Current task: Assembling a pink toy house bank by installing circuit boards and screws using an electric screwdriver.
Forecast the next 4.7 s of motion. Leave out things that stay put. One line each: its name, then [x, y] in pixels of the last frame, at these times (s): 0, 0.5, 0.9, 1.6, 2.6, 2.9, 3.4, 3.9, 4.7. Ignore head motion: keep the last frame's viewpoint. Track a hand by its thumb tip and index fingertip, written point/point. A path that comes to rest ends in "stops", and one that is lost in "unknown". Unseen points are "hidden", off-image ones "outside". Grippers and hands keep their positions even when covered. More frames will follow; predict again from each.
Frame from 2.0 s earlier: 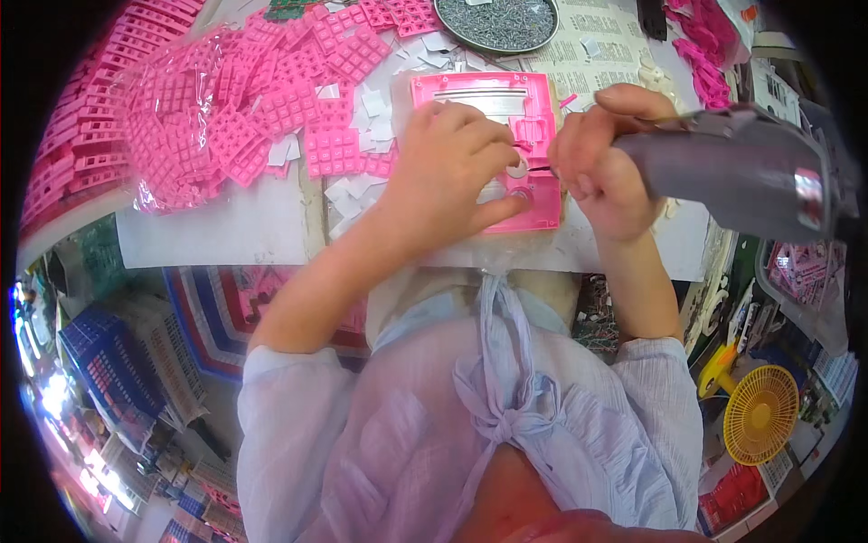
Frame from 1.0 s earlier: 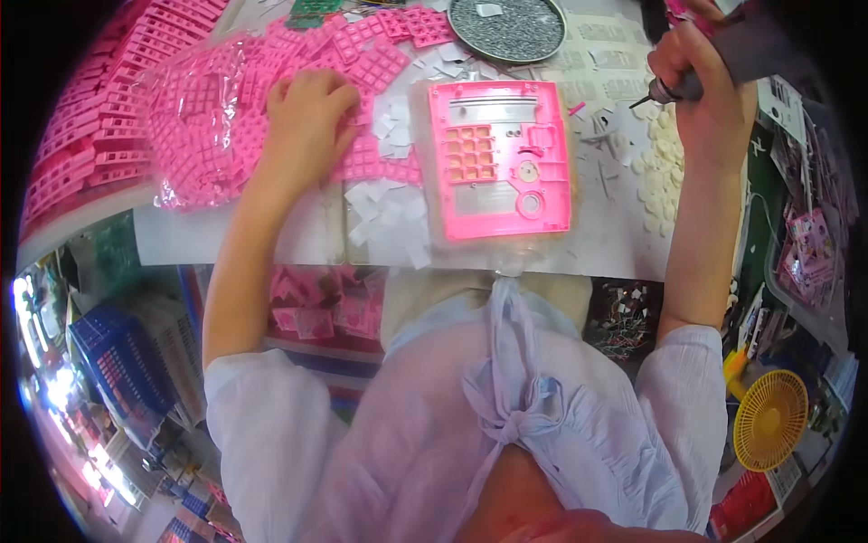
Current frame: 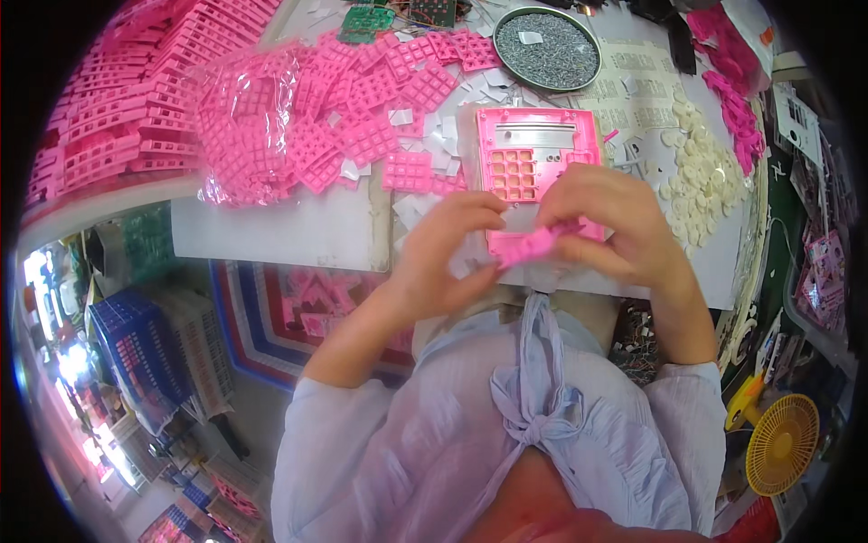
pink button keypad: [530, 246] [517, 174] hidden hidden [515, 175] stops
brown and green circuit board with wires: hidden hidden hidden outside [442, 96] [440, 120] [404, 122] [545, 246] [551, 219]
left hand: [489, 252]/[494, 220] [494, 217]/[501, 191] [452, 166]/[457, 150] outside [426, 151]/[450, 109] [433, 151]/[445, 111] [391, 158]/[402, 109] [501, 255]/[515, 237] [522, 288]/[529, 241]
right hand: [547, 238]/[545, 216] [510, 162]/[515, 144] [512, 257]/[501, 170] [511, 270]/[495, 176] [508, 108]/[500, 110] [543, 88]/[525, 97] [578, 94]/[572, 111] [694, 285]/[705, 234] [557, 207]/[539, 177]

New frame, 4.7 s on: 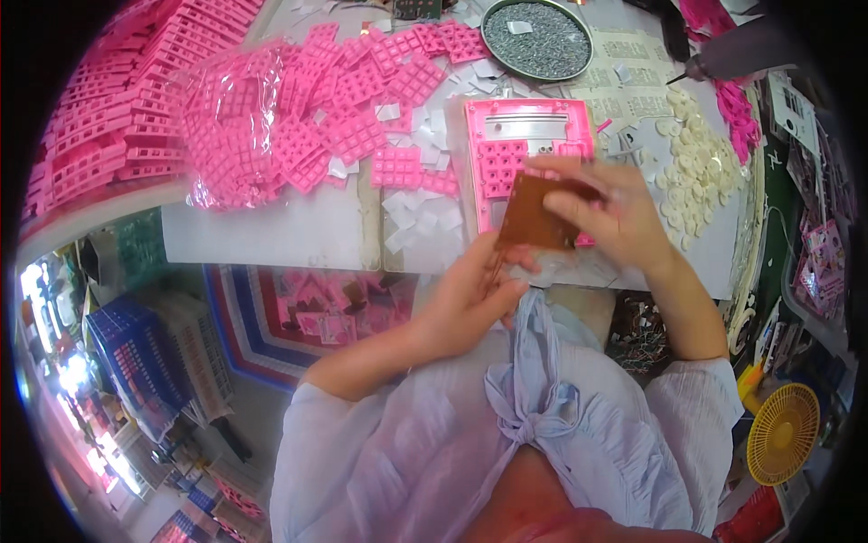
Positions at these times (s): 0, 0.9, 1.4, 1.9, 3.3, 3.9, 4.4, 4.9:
gray electric screwdriver: [746, 52] [746, 52] [746, 52] [746, 52] [749, 61] [796, 224] [789, 217] [711, 119]
brown and green circuit board with wires: [545, 213] [509, 165] [505, 162] [506, 168] [508, 161] stops
left hand: [517, 283]/[522, 236] [487, 220]/[484, 183] [507, 244]/[510, 186] [502, 228]/[490, 191] [548, 40]/[538, 33] [550, 205]/[553, 196] [552, 204]/[548, 197] [509, 188]/[506, 185]
right hand: [551, 200]/[531, 169] [507, 157]/[497, 123] [527, 209]/[518, 157] [705, 81]/[719, 59] [678, 55]/[658, 11] [767, 261]/[769, 148] [755, 262]/[755, 142] [597, 117]/[582, 69]

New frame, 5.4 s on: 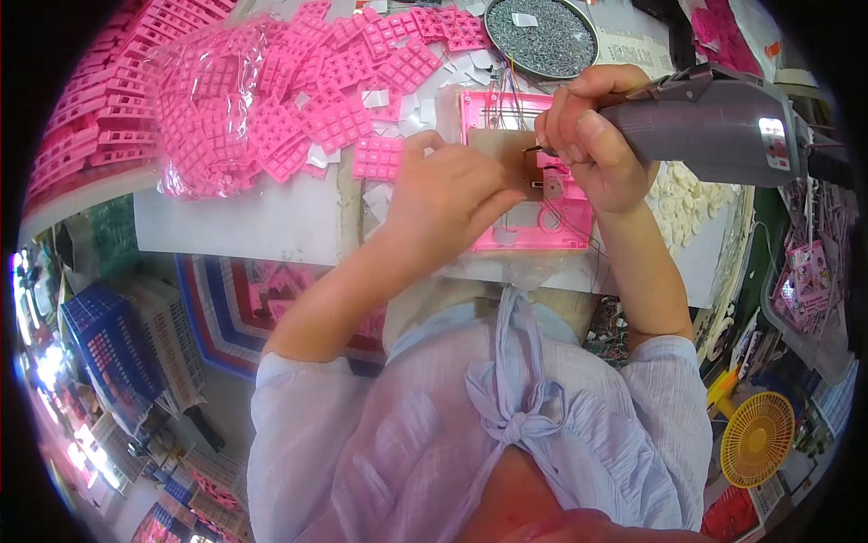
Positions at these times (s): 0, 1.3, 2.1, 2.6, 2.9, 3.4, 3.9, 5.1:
gray electric screwdriver: [705, 128] [747, 196] [713, 133] [681, 123] [723, 134] [734, 199] [671, 186] [639, 80]
left hand: [503, 197]/[493, 196] [527, 187]/[513, 179] [496, 186]/[499, 180] [498, 190]/[497, 182] [506, 191]/[507, 184] [498, 190]/[502, 185] [481, 226]/[470, 221] [460, 203]/[454, 195]
right hand: [581, 118]/[569, 80] [686, 191]/[660, 99] [601, 125]/[591, 81] [537, 123]/[552, 101] [599, 129]/[582, 61] [631, 213]/[613, 137] [520, 195]/[529, 166] [487, 111]/[483, 89]

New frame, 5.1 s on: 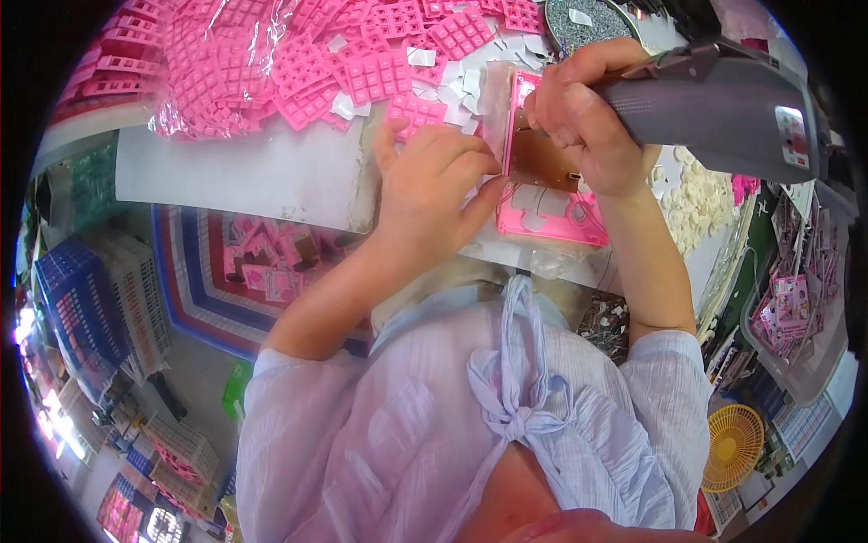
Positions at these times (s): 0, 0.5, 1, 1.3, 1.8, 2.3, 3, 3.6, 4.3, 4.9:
gray electric screwdriver: [705, 109] [729, 85] [778, 140] [778, 140] [778, 140] [778, 140] [778, 140] hidden hidden hidden
left hand: [494, 181]/[492, 171] [533, 249]/[540, 228] [527, 229]/[531, 214] [504, 192]/[509, 177] [501, 194]/[504, 183] [513, 191]/[517, 178] [496, 190]/[504, 180] [503, 193]/[508, 184] [519, 183]/[520, 181] [522, 193]/[534, 180]
right hand: [569, 95]/[570, 73] [605, 78]/[610, 22] [644, 177]/[680, 138] [561, 186]/[557, 151] [533, 187]/[531, 180] [539, 189]/[538, 180] [540, 188]/[538, 180] [538, 188]/[537, 180] [538, 218]/[545, 206] [538, 219]/[540, 205]

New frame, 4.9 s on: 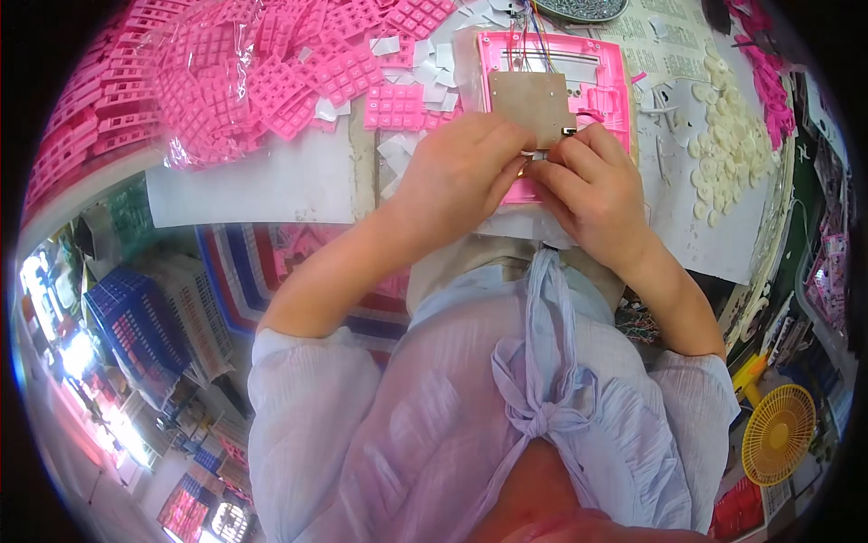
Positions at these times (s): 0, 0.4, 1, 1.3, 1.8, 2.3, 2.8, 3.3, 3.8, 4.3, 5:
left hand: [519, 159]/[527, 143] [524, 161]/[530, 149] [475, 199]/[461, 180] [467, 135]/[465, 138] [531, 169]/[529, 159] [510, 187]/[528, 161] [555, 216]/[564, 199] [555, 217]/[584, 197] [554, 226]/[595, 204] [544, 105]/[533, 78] [545, 51]/[543, 38]
right hand: [544, 185]/[542, 170] [542, 189]/[533, 169] [543, 188]/[530, 157] [538, 201]/[521, 163] [562, 190]/[556, 158] [590, 194]/[590, 174] [601, 209]/[610, 199] [598, 212]/[600, 186] [622, 251]/[603, 199] [555, 48]/[572, 54] [586, 59]/[589, 37]

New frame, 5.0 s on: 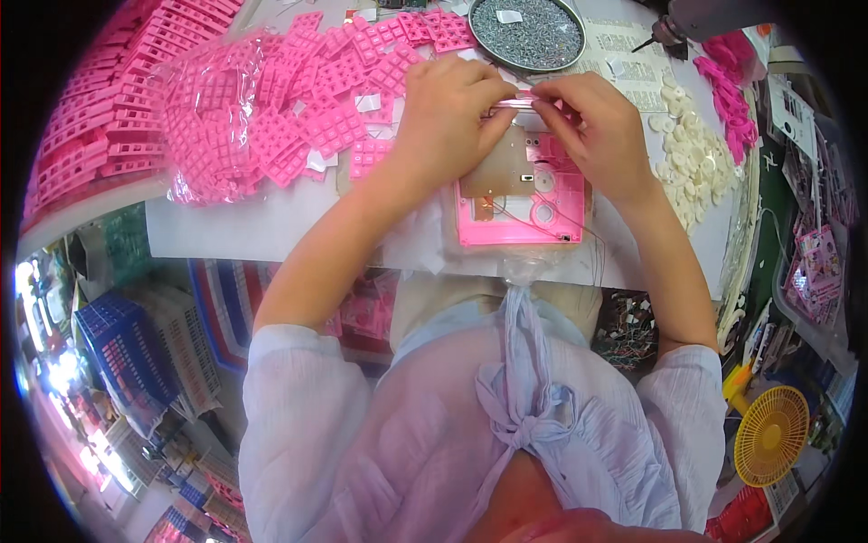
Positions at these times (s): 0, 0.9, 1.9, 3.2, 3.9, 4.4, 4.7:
left hand: [506, 104]/[505, 92] [516, 132]/[517, 128] [512, 112]/[508, 105] [517, 126]/[520, 122] [484, 84]/[470, 75] [503, 115]/[497, 108] [499, 126]/[498, 118]
right hand: [541, 109]/[543, 88] [549, 184]/[552, 172] [547, 146]/[552, 136] [553, 157]/[539, 135] [556, 162]/[536, 131] [522, 114]/[520, 98] [540, 143]/[519, 106]

